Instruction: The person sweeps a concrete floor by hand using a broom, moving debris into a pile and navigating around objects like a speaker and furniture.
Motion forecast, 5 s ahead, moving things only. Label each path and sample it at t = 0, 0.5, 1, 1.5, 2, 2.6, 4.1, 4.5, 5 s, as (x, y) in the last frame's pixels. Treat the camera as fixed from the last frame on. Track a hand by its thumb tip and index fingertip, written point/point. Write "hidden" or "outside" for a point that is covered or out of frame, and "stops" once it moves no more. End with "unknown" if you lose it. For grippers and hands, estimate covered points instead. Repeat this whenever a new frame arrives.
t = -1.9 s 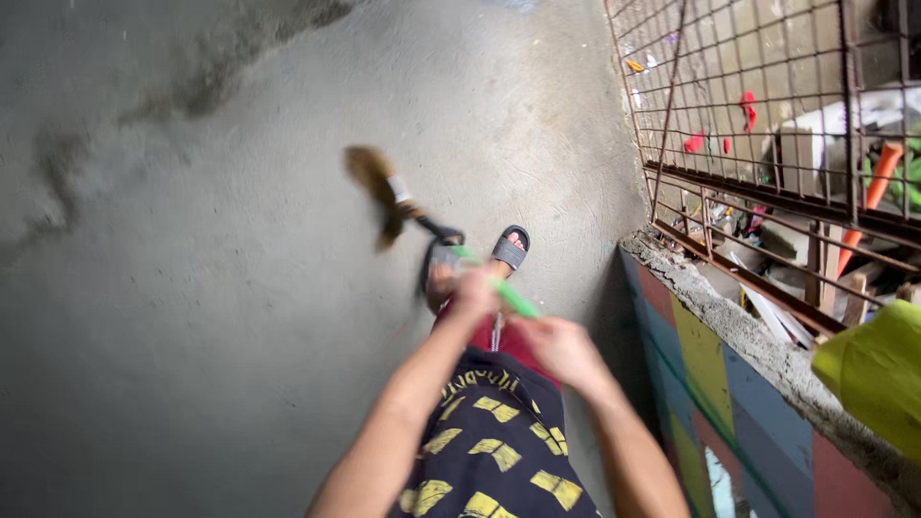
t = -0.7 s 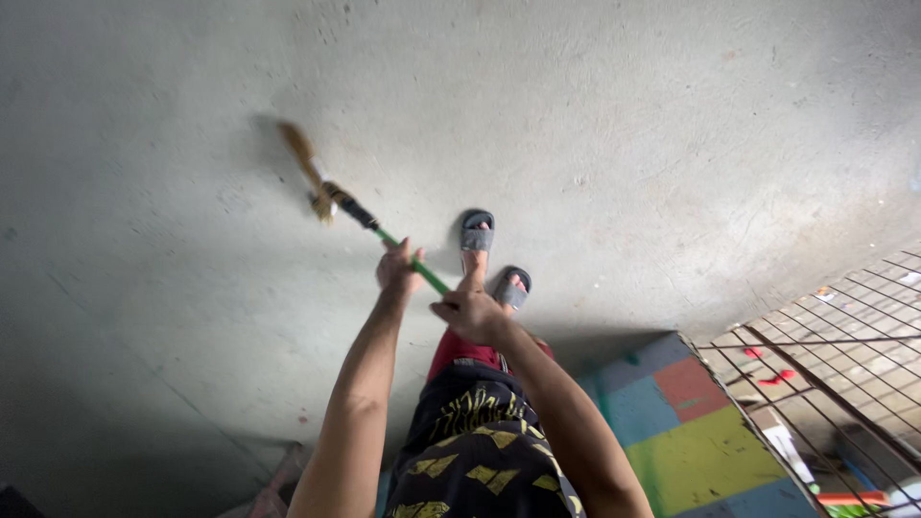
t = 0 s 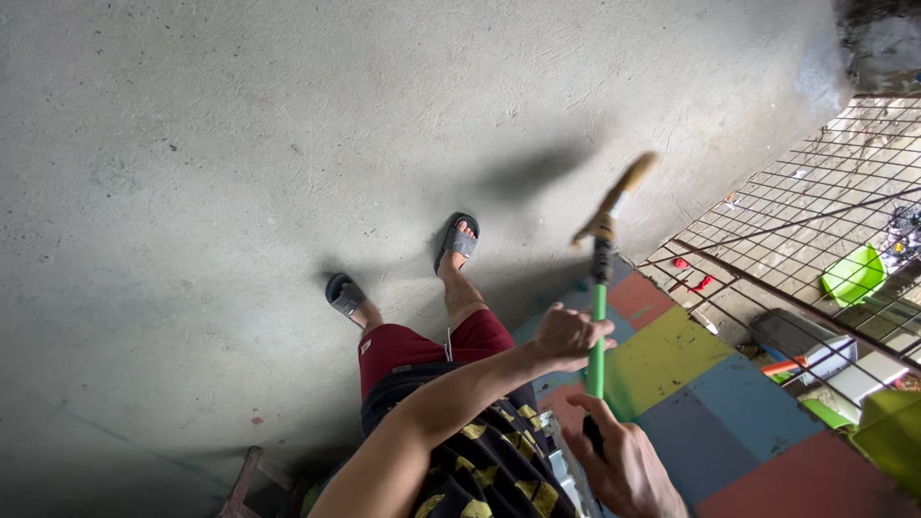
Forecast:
broom with green handle and brown bristles: (600, 283) (197, 357) (325, 304) (245, 337) (377, 222) (438, 166) outside (749, 176) outside
left hand: (610, 343)/(594, 334) (290, 366)/(277, 351) (393, 334)/(387, 323) (327, 351)/(328, 352) (449, 253)/(437, 250) (491, 258)/(479, 249) (438, 95)/(425, 89) (691, 244)/(685, 234) (588, 17)/(577, 5)
right hand: (567, 424)/(571, 407) (289, 445)/(300, 451) (383, 399)/(397, 401) (348, 429)/(358, 396) (481, 307)/(491, 305) (528, 350)/(537, 332) (489, 89)/(484, 115) (748, 243)/(747, 259) (689, 50)/(682, 50)

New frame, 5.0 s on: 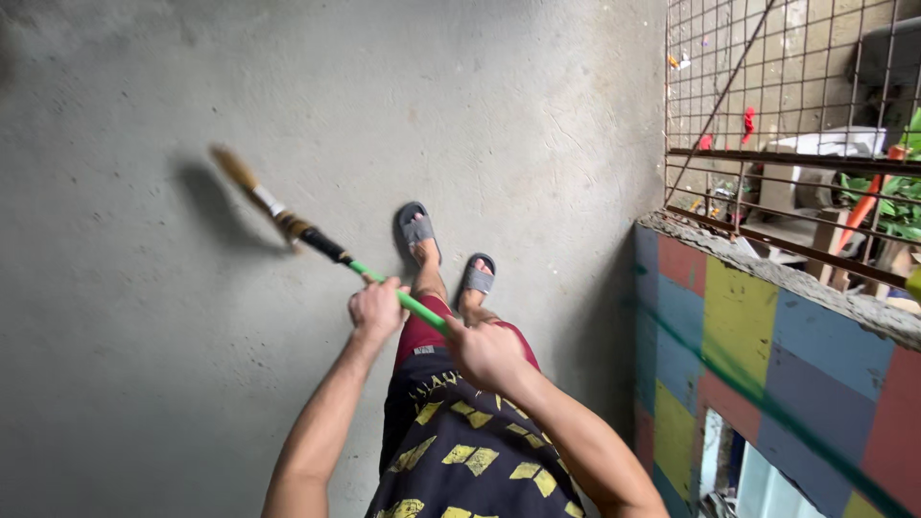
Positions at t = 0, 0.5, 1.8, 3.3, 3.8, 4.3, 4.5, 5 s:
broom with green handle and brown bristles: (351, 263) (537, 193) (653, 166) (193, 264) (449, 99) (266, 56) (92, 39) (384, 3)
left hand: (411, 291)/(400, 293) (567, 258)/(556, 245) (676, 241)/(660, 236) (273, 261)/(271, 269) (502, 183)/(496, 166) (344, 157)/(337, 141) (211, 105)/(194, 112) (432, 116)/(420, 106)
right hand: (455, 342)/(456, 322) (561, 304)/(575, 299) (762, 307)/(756, 278) (292, 286)/(314, 281) (505, 180)/(516, 172) (344, 182)/(353, 144) (183, 88)/(209, 93) (311, 66)/(351, 61)

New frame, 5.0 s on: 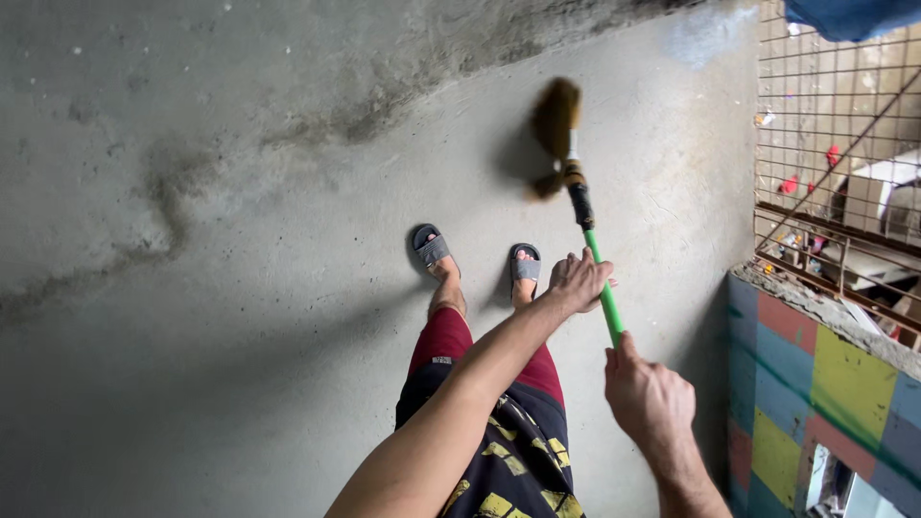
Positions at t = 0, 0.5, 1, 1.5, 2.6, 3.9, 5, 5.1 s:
broom with green handle and brown bristles: (589, 230) (413, 245) (693, 246) (601, 267) (186, 339) outside outside outside
left hand: (612, 288)/(596, 276) (458, 290)/(444, 284) (687, 301)/(680, 289) (636, 321)/(615, 315) (224, 279)/(237, 290) outside outside outside
right hand: (608, 360)/(623, 338) (515, 345)/(503, 315) (736, 360)/(734, 341) (685, 458)/(667, 422) (194, 315)/(192, 315) outside outside outside

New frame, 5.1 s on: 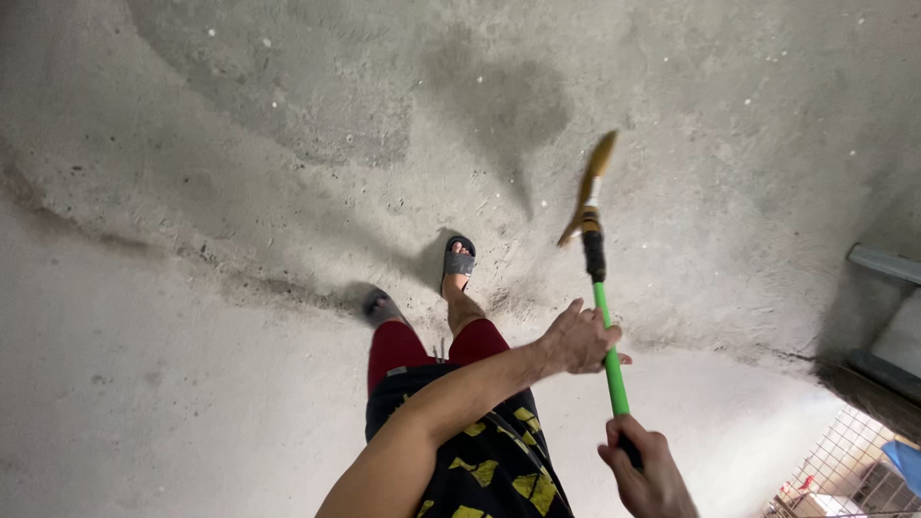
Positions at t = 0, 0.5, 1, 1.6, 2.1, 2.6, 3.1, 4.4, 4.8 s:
broom with green handle and brown bristles: (597, 282) (170, 274) (219, 162) outside outside outside outside outside outside
left hand: (622, 357)/(598, 331) (271, 290)/(262, 297) (296, 210)/(293, 208) (83, 99)/(77, 106) outside outside outside outside outside
right hand: (600, 445)/(611, 447) (270, 350)/(273, 351) (276, 274)/(276, 280) (49, 166)/(39, 171) outside outside outside outside outside

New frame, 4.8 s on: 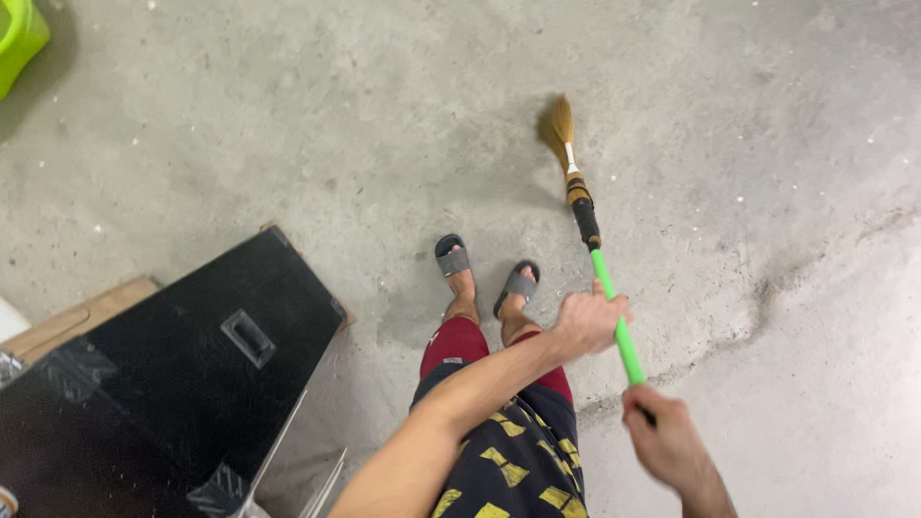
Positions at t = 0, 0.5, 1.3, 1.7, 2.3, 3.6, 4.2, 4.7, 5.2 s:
broom with green handle and brown bristles: (594, 250) (435, 196) (815, 43) outside outside outside outside outside outside
left hand: (627, 318)/(612, 311) (483, 233)/(468, 231) (800, 156)/(775, 154) (578, 29)/(573, 20) outside outside outside outside outside
right hand: (631, 415)/(628, 416) (518, 253)/(518, 259) outside outside/(653, 3) outside outside outside outside outside

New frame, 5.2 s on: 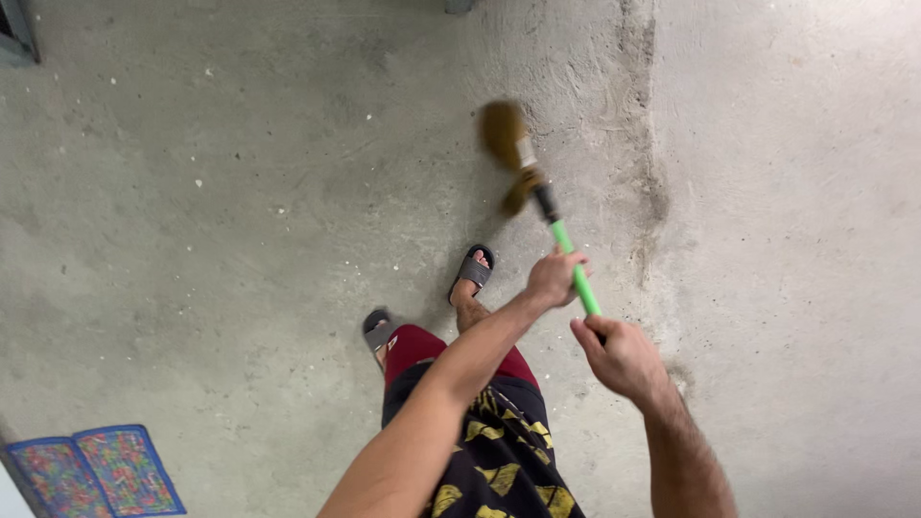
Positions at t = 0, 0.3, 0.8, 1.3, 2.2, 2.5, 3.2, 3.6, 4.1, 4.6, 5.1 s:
broom with green handle and brown bristles: (555, 223) (603, 202) (460, 169) (772, 14) outside outside (845, 66) (812, 193) outside outside outside
left hand: (584, 275)/(576, 270) (615, 277)/(603, 271) (498, 213)/(489, 197) (751, 129)/(727, 127) (843, 40)/(821, 39) outside (776, 150)/(771, 133) (747, 211)/(738, 213) outside outside outside
right hand: (572, 329)/(575, 346) (593, 374)/(605, 396) (532, 203)/(529, 220) (756, 161)/(763, 196) (907, 15)/(896, 48) outside (792, 138)/(763, 140) (804, 179)/(787, 171) outside outside outside

